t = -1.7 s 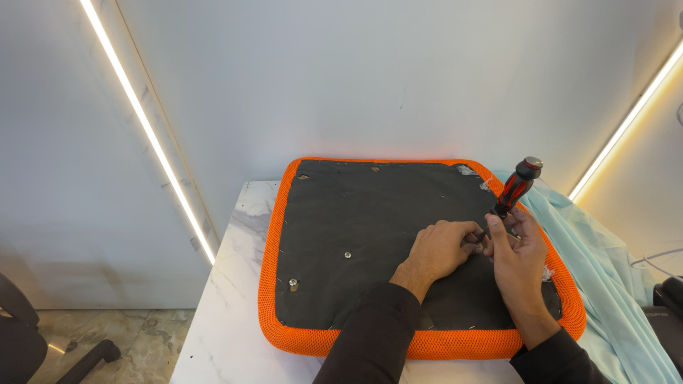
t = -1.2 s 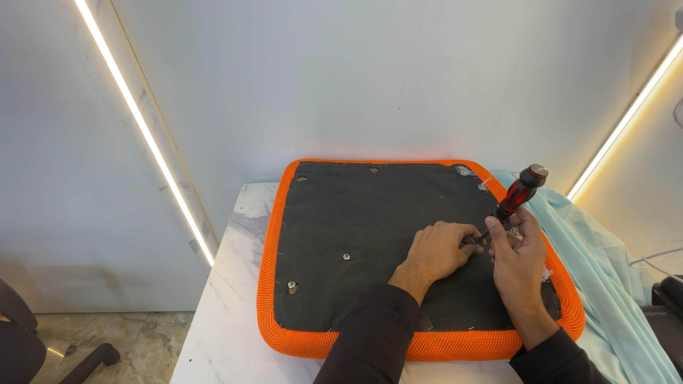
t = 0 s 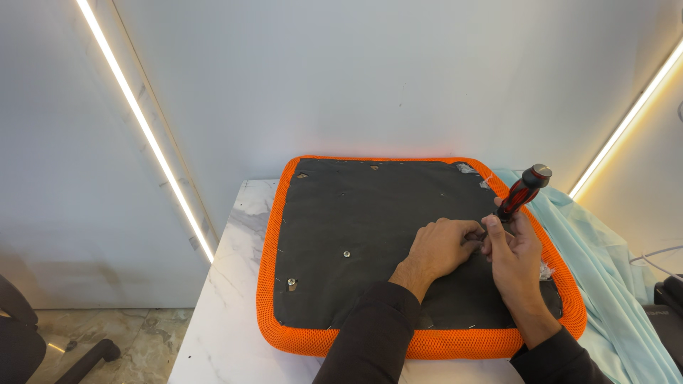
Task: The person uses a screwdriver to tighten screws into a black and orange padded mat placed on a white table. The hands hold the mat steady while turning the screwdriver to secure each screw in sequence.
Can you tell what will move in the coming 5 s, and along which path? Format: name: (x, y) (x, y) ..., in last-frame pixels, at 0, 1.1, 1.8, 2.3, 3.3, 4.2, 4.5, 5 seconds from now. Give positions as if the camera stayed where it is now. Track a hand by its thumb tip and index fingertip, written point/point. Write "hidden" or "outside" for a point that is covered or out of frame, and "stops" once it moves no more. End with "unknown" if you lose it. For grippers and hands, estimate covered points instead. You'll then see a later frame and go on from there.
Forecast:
red and black screwdriver: (514, 202) (503, 198) (510, 198) (523, 201) (459, 213) stops
left hand: (476, 245)/(478, 235) (477, 243)/(475, 241) (482, 241)/(479, 235) (477, 258)/(469, 249) (458, 240)/(468, 229) (469, 253)/(473, 246) stops
right hand: (492, 221)/(497, 203) (491, 221)/(509, 210) (495, 217)/(505, 207) (512, 214)/(521, 206) (466, 247)/(474, 237) (493, 234)/(484, 227) stops

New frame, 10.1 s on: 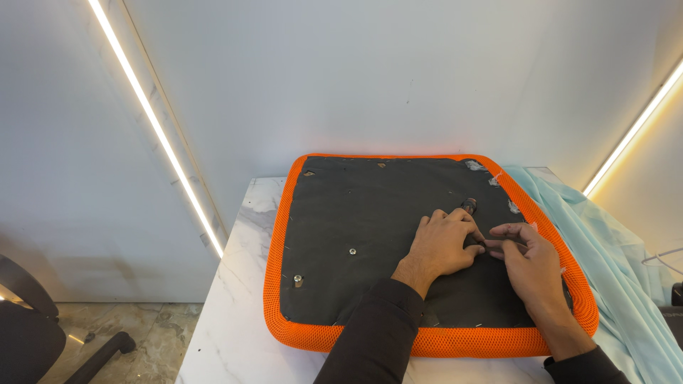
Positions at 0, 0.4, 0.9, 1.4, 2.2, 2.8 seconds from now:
red and black screwdriver: (466, 209) (466, 209) (466, 207) (481, 196) (556, 206) (551, 206)
left hand: (482, 255)/(480, 243) (483, 256)/(478, 243) (481, 262)/(476, 236) (476, 212)/(453, 168) (468, 238)/(480, 235) (479, 248)/(487, 243)
right hand: (507, 241)/(494, 231) (509, 240)/(497, 231) (509, 238)/(496, 230) (494, 228)/(489, 224) (552, 210)/(567, 200) (541, 213)/(557, 201)

